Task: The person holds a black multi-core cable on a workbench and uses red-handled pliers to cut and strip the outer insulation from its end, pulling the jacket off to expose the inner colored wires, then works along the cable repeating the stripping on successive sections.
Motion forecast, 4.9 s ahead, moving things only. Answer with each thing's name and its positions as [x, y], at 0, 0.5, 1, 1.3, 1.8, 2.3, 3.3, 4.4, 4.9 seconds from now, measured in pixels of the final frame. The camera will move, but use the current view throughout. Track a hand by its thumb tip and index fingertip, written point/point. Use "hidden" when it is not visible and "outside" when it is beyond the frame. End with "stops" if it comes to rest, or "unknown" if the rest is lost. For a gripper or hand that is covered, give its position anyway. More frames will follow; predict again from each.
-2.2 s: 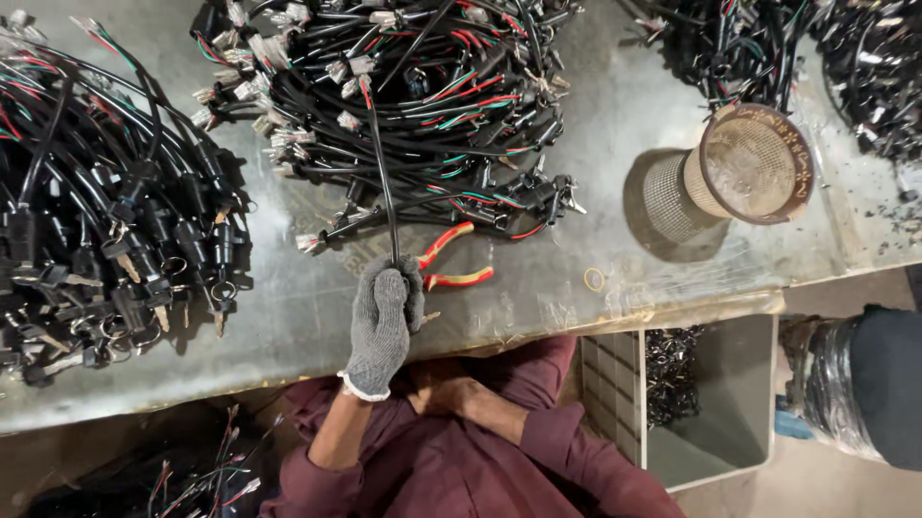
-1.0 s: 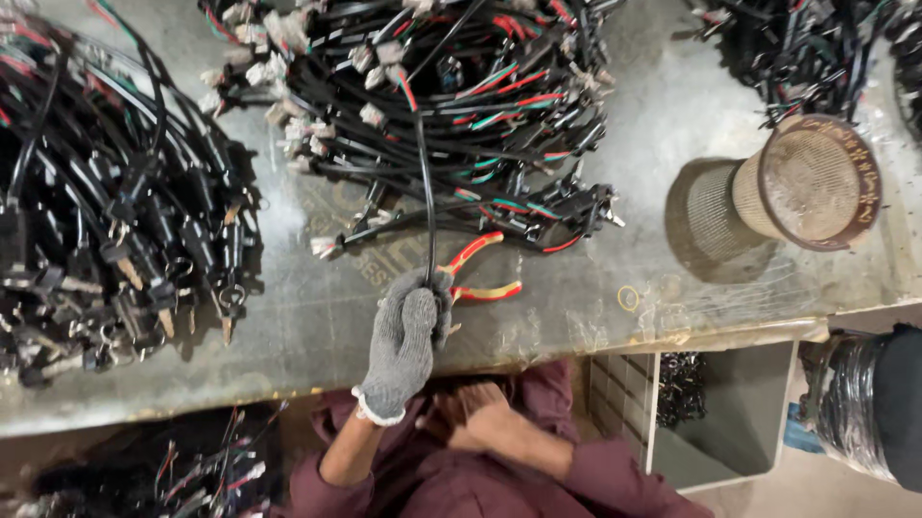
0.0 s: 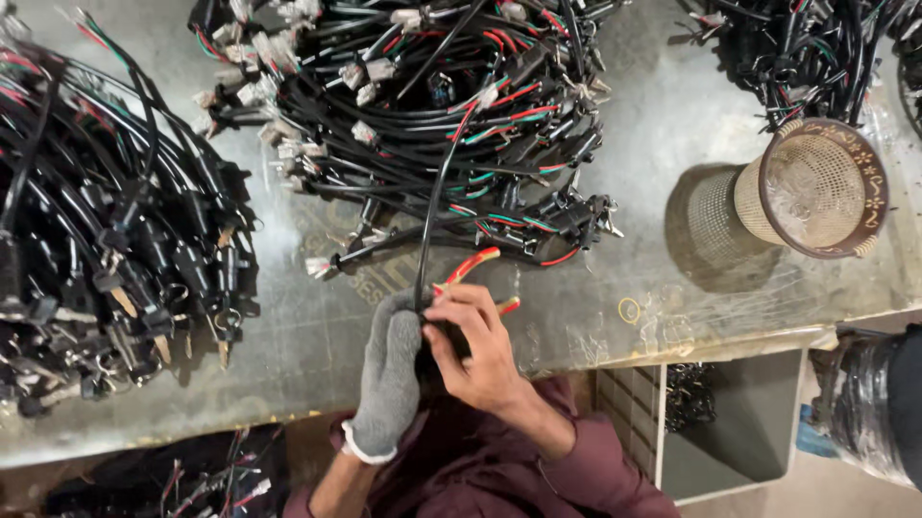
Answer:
red and yellow pliers: [454, 281] [454, 281] [454, 281] [454, 281] [454, 281] [454, 302] [465, 317] [477, 346] [466, 340]
black cable with key switch: [429, 223] [436, 230] [420, 231] [424, 223] [421, 230] [407, 222] [457, 271] [466, 248] [478, 270]
left hand: [411, 323]/[424, 314] [395, 331]/[404, 310] [394, 333]/[400, 316] [393, 322]/[401, 305] [388, 332]/[395, 311] [368, 334]/[383, 322] [425, 385]/[407, 302] [417, 369]/[406, 322] [440, 399]/[429, 316]
right hand: [431, 330]/[432, 314] [416, 344]/[420, 331] [401, 347]/[408, 330] [407, 339]/[414, 324] [410, 354]/[407, 327] [443, 329]/[462, 287] [438, 324]/[447, 304] [466, 350]/[477, 325] [436, 344]/[454, 325]

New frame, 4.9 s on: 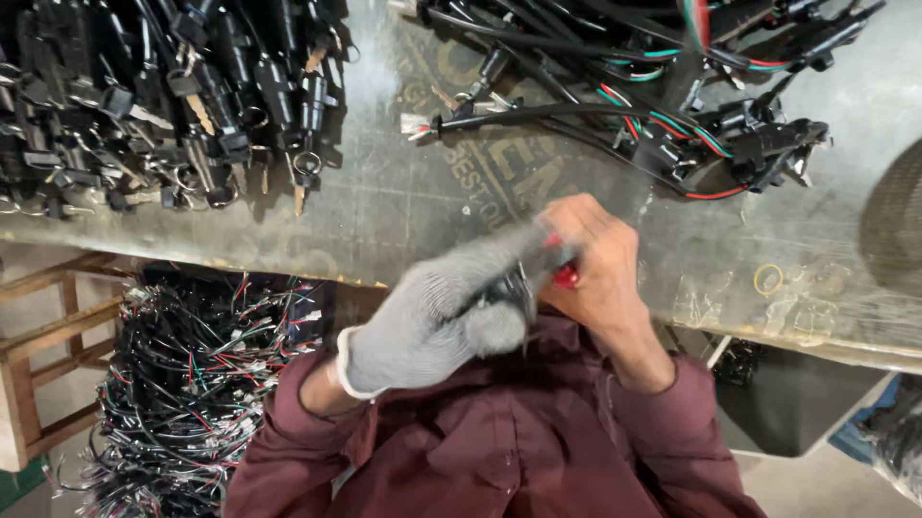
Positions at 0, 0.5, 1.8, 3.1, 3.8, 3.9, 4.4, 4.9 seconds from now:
red and yellow pliers: [560, 259] [550, 201] [564, 197] stops
black cable with key switch: [619, 187] [225, 210] hidden hidden hidden hidden hidden hidden
black cable with key switch: hidden hidden [440, 260] [347, 222] [415, 166] [397, 153] [417, 123] [350, 205]
left hand: [524, 322]/[537, 225] [290, 198]/[237, 138] [454, 269]/[472, 242] [513, 266]/[498, 228] [533, 261]/[511, 180] [530, 260]/[506, 179] [514, 254]/[516, 206] [520, 297]/[535, 243]
right hand: [521, 250]/[549, 236] [527, 228]/[569, 159] [512, 310]/[510, 306] [519, 271]/[525, 228] [546, 262]/[552, 220] [537, 259]/[543, 216] [533, 252]/[535, 214] [519, 274]/[481, 237]

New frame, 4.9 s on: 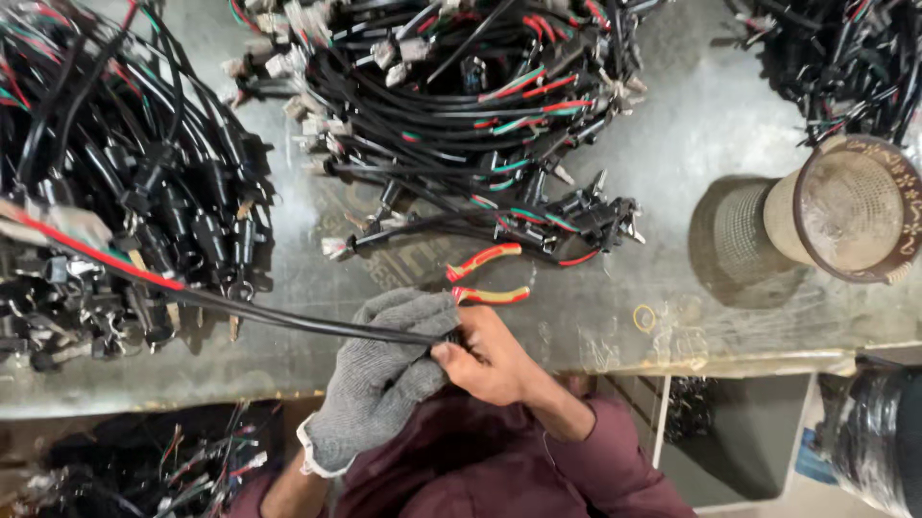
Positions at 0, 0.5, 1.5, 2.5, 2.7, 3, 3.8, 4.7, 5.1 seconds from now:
red and yellow pliers: [467, 282] [467, 282] [491, 309] [485, 310] [487, 311] [500, 327] [494, 345] [467, 284] [467, 284]
black cable with key switch: [281, 319] [395, 260] [485, 232] [483, 204] [482, 207] [514, 199] [531, 286] hidden hidden
black cable with key switch: hidden hidden hidden hidden hidden hidden hidden [449, 170] [583, 242]
left hand: [444, 372]/[446, 322] [440, 348]/[450, 338] [419, 336]/[437, 318] [453, 356]/[428, 279] [457, 358]/[423, 282] [441, 365]/[424, 294] [465, 402]/[464, 316] [397, 307]/[369, 255] [466, 344]/[449, 295]
right hand: [440, 352]/[405, 328] [451, 359]/[433, 345] [466, 320]/[471, 303] [483, 319]/[482, 296] [481, 316]/[488, 296] [484, 330]/[501, 312] [443, 339]/[465, 315] [490, 180]/[505, 163] [491, 276]/[472, 291]

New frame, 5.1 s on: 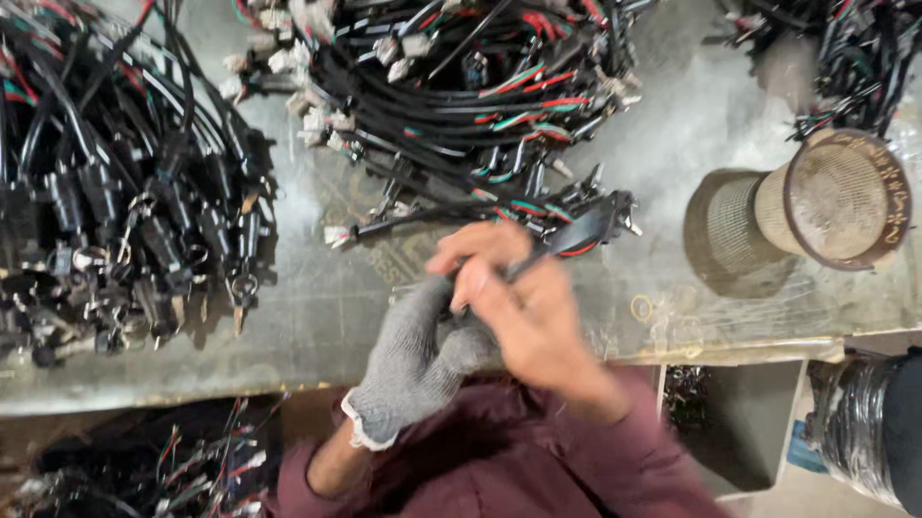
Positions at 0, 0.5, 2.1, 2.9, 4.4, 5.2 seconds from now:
black cable with key switch: [583, 230] [416, 385] [448, 206] [286, 324] [352, 247] [344, 448]
left hand: [470, 333]/[452, 286] [456, 369]/[458, 335] [398, 321]/[430, 291] [425, 349]/[384, 288] [420, 347]/[398, 272] [457, 417]/[462, 387]
right hand: [496, 263]/[477, 279] [441, 417]/[447, 406] [449, 313]/[453, 309] [452, 356]/[440, 316] [483, 317]/[463, 308] [491, 386]/[438, 338]

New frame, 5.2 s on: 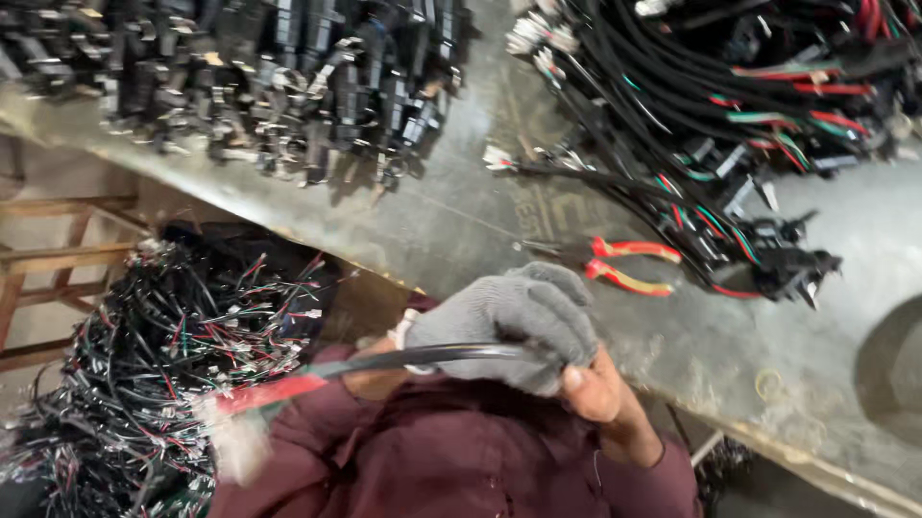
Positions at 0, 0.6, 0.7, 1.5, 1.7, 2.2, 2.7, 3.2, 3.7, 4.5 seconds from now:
red and yellow pliers: [606, 260] [606, 260] [604, 259] [583, 308] [586, 307] [577, 311] [563, 323] [567, 314] [570, 273] [608, 257]
black cable with key switch: [418, 357] [529, 117] [519, 127] [636, 207] [630, 206] [645, 197] [640, 199] [670, 293] [566, 210] hidden
left hand: [544, 392]/[561, 367] [552, 272]/[566, 255] [524, 260]/[546, 229] [506, 335]/[512, 324] [515, 347]/[516, 293] [534, 327]/[537, 267] [509, 316]/[533, 263] [540, 396]/[573, 307] [484, 277]/[489, 217] [613, 290]/[629, 217]
right hand: [569, 374]/[535, 303] [544, 319]/[608, 253] [551, 294]/[616, 234] [552, 287]/[571, 274] [543, 288]/[576, 280] [553, 309]/[587, 300] [527, 330]/[556, 303] [522, 309]/[549, 301] [544, 292]/[575, 259] [876, 143]/[873, 189]

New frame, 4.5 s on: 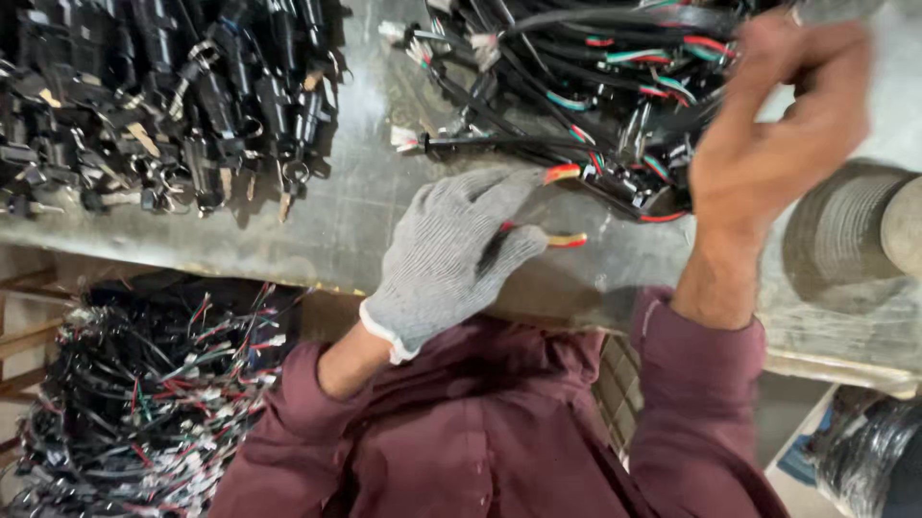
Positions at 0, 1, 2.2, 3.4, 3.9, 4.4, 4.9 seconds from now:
black cable with key switch: [619, 17] [492, 381] [446, 155] [400, 156] [370, 370] [430, 128] [602, 207]
left hand: [541, 244]/[537, 168] [481, 302]/[492, 273] [437, 246]/[474, 231] [510, 294]/[497, 217] [500, 383]/[515, 337] [487, 257]/[496, 204] [489, 291]/[485, 219]
right hand: [746, 40]/[756, 85] [516, 377]/[519, 357] [533, 235]/[508, 210] [522, 285]/[495, 261] [513, 357]/[458, 299] [500, 252]/[510, 221] [521, 257]/[506, 236]

